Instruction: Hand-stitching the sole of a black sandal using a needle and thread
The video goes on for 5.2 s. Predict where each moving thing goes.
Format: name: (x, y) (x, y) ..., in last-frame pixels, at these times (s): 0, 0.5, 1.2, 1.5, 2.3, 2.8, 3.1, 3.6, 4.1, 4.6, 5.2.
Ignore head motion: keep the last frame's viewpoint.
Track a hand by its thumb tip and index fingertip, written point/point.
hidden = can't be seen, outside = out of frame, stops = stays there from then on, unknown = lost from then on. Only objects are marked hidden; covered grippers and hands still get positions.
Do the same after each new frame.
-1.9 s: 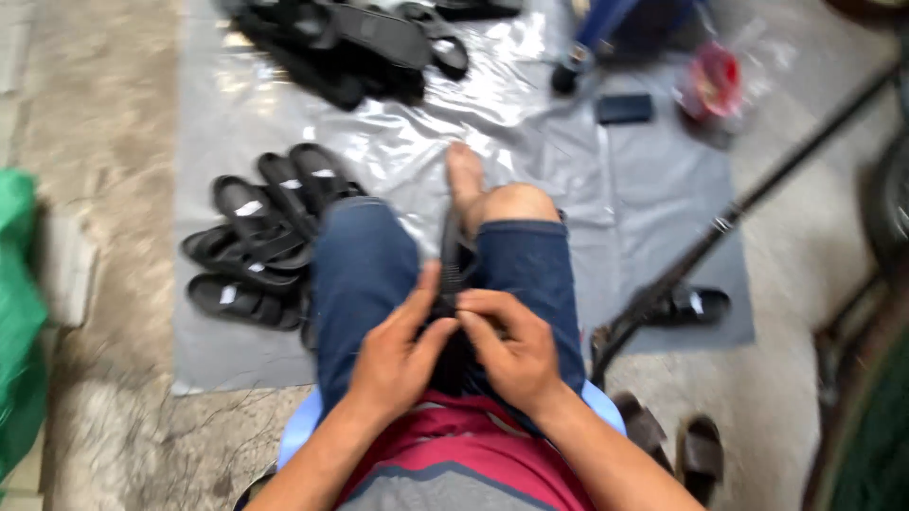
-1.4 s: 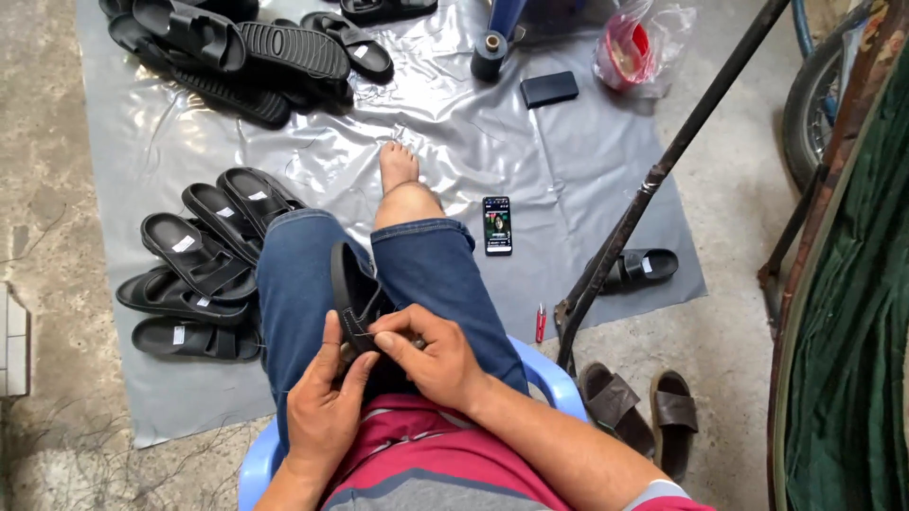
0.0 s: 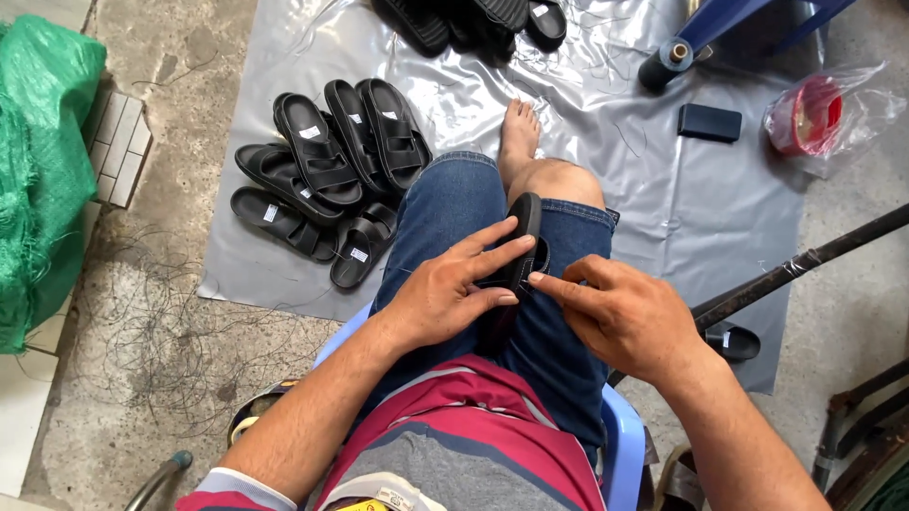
thin sewing thread: hidden hidden hidden hidden (507, 286) (518, 269) (540, 272) (574, 276) (530, 301) (584, 268) (517, 280)
left hand: (514, 299)/(527, 239) (518, 296)/(531, 236) (540, 297)/(549, 227) (540, 296)/(547, 222) (482, 297)/(485, 292) (510, 281)/(514, 255) (501, 283)/(558, 242) (550, 301)/(558, 264) (506, 310)/(514, 300) (508, 316)/(517, 306) (490, 300)/(502, 298)
right hand: (569, 302)/(534, 277) (573, 300)/(536, 275) (580, 296)/(553, 279) (564, 285)/(554, 280) (560, 296)/(543, 284) (563, 297)/(551, 276) (577, 303)/(551, 279) (623, 310)/(601, 270) (559, 304)/(551, 308) (759, 259)/(758, 258) (542, 268)/(538, 262)

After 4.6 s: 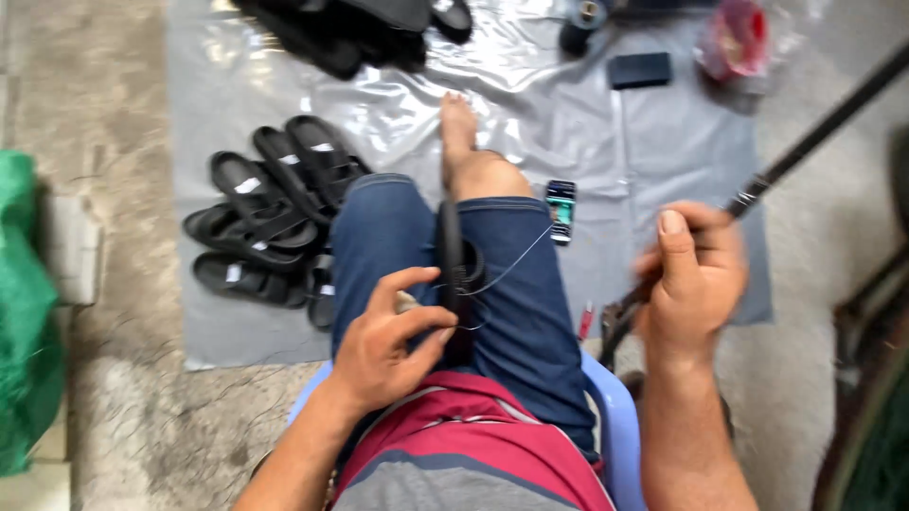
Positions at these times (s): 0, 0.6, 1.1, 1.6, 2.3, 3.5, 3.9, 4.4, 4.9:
black sandal: (456, 281) (445, 287) (444, 285) (436, 286) (440, 282) (455, 266) (448, 279) stops
stitching needle awl: hidden hidden hidden (466, 276) (461, 281) (497, 271) (472, 273) (464, 273) (471, 269)
thin sewing thread: (508, 268) (440, 300) (457, 280) (408, 298) (455, 287) (455, 287) (443, 304) (449, 279) (476, 298)
left hand: (445, 335)/(451, 324) (413, 329)/(429, 322) (434, 310)/(440, 273) (323, 268)/(318, 283) (445, 301)/(439, 247) (488, 289)/(464, 229) (408, 330)/(421, 324) (444, 281)/(436, 252) (421, 297)/(432, 230)
right hand: (672, 217)/(672, 215) (462, 281)/(455, 277) (474, 281)/(469, 279) (501, 287)/(472, 260) (511, 292)/(468, 279) (509, 270)/(497, 263) (508, 283)/(476, 269) (488, 290)/(470, 267) (508, 288)/(478, 262)

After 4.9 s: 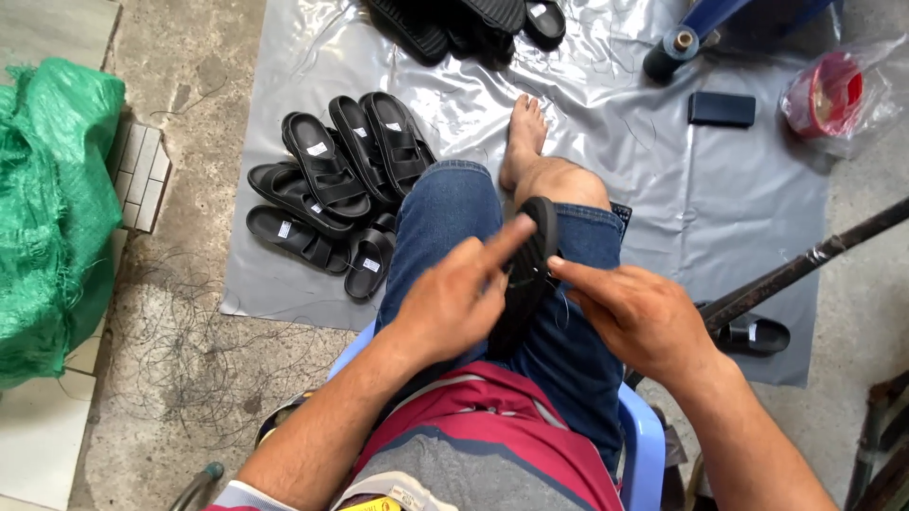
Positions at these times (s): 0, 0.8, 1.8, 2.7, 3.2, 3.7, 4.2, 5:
stitching needle awl: (548, 268) (544, 270) (573, 280) hidden hidden hidden hidden (551, 283)
thin sewing thread: (557, 295) (554, 296) (556, 290) (552, 285) (533, 290) (537, 285) (535, 272) (524, 278)
left hand: (497, 284)/(526, 222) (514, 287)/(529, 240) (538, 300)/(548, 264) (526, 282)/(530, 273) (504, 297)/(510, 268) (484, 297)/(496, 271) (481, 345)/(498, 347) (483, 288)/(499, 271)
right hand: (580, 293)/(559, 262) (568, 289)/(550, 253) (582, 297)/(577, 262) (569, 274)/(556, 287) (537, 306)/(534, 301) (562, 296)/(555, 265) (545, 260)/(540, 257) (564, 289)/(561, 267)

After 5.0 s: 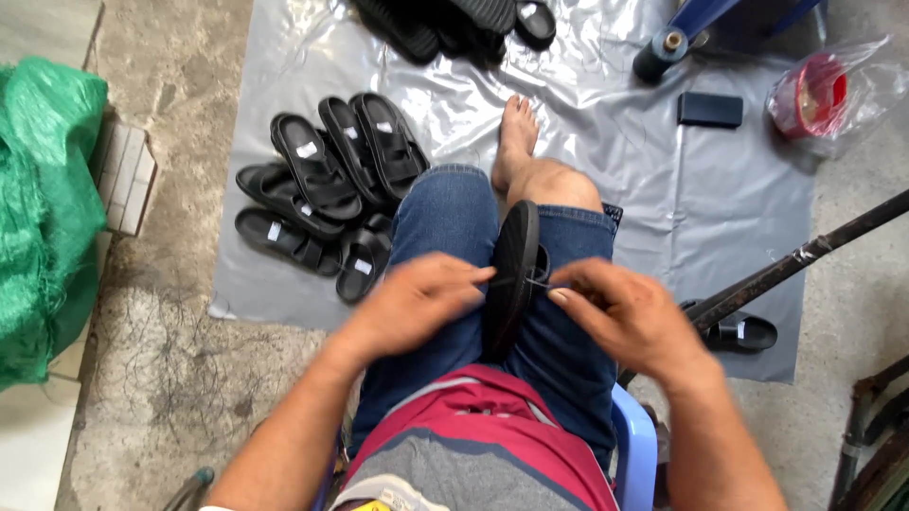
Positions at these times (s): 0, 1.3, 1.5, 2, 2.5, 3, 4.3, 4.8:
black sandal: (513, 280) (519, 265) (521, 256) (527, 249) (521, 263) (527, 267) (549, 261) (543, 270)
stitching needle awl: (544, 287) (548, 266) (550, 264) (558, 263) (544, 260) (546, 264) hidden hidden
thin sewing thread: (517, 282) hidden hidden hidden (513, 282) (531, 265) (539, 281) (543, 281)
left hand: (475, 292)/(491, 275) (538, 286)/(542, 231) (545, 280)/(540, 218) (552, 279)/(549, 219) (482, 296)/(490, 287) (519, 273)/(518, 245) (519, 284)/(529, 281) (522, 306)/(532, 301)
right hand: (556, 293)/(553, 271) (586, 293)/(555, 260) (586, 281)/(559, 260) (570, 266)/(562, 256) (576, 269)/(558, 258) (577, 286)/(561, 267) (545, 299)/(549, 310) (554, 309)/(552, 308)

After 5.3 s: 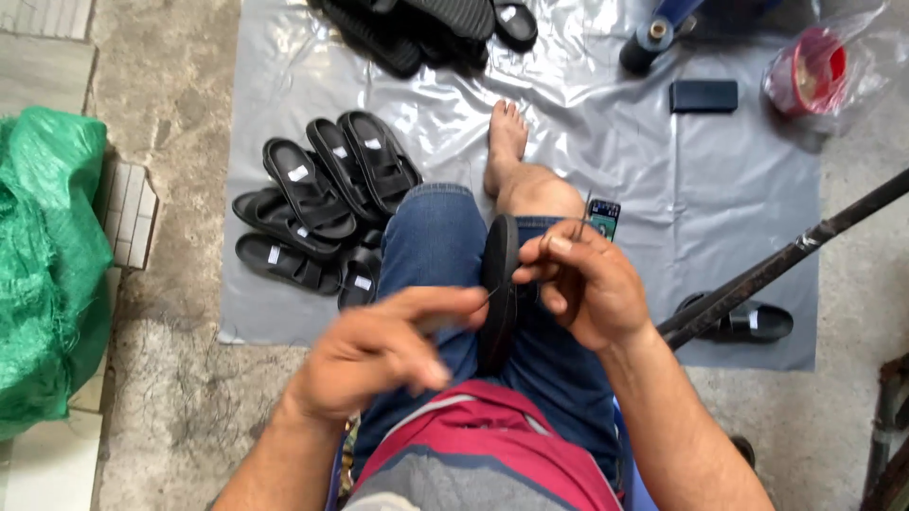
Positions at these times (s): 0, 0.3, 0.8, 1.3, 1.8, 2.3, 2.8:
stitching needle awl: hidden hidden hidden (514, 285) (519, 282) (534, 282) (530, 283)
left hand: (407, 371)/(438, 385) (499, 329)/(494, 272) (409, 280)/(431, 286) (491, 308)/(498, 248) (498, 305)/(507, 251) (520, 304)/(524, 250) (516, 301)/(514, 243)
right hand: (555, 240)/(549, 245) (566, 268)/(562, 277) (589, 277)/(567, 271) (565, 300)/(518, 280) (567, 288)/(523, 277) (571, 297)/(540, 275) (563, 296)/(537, 280)

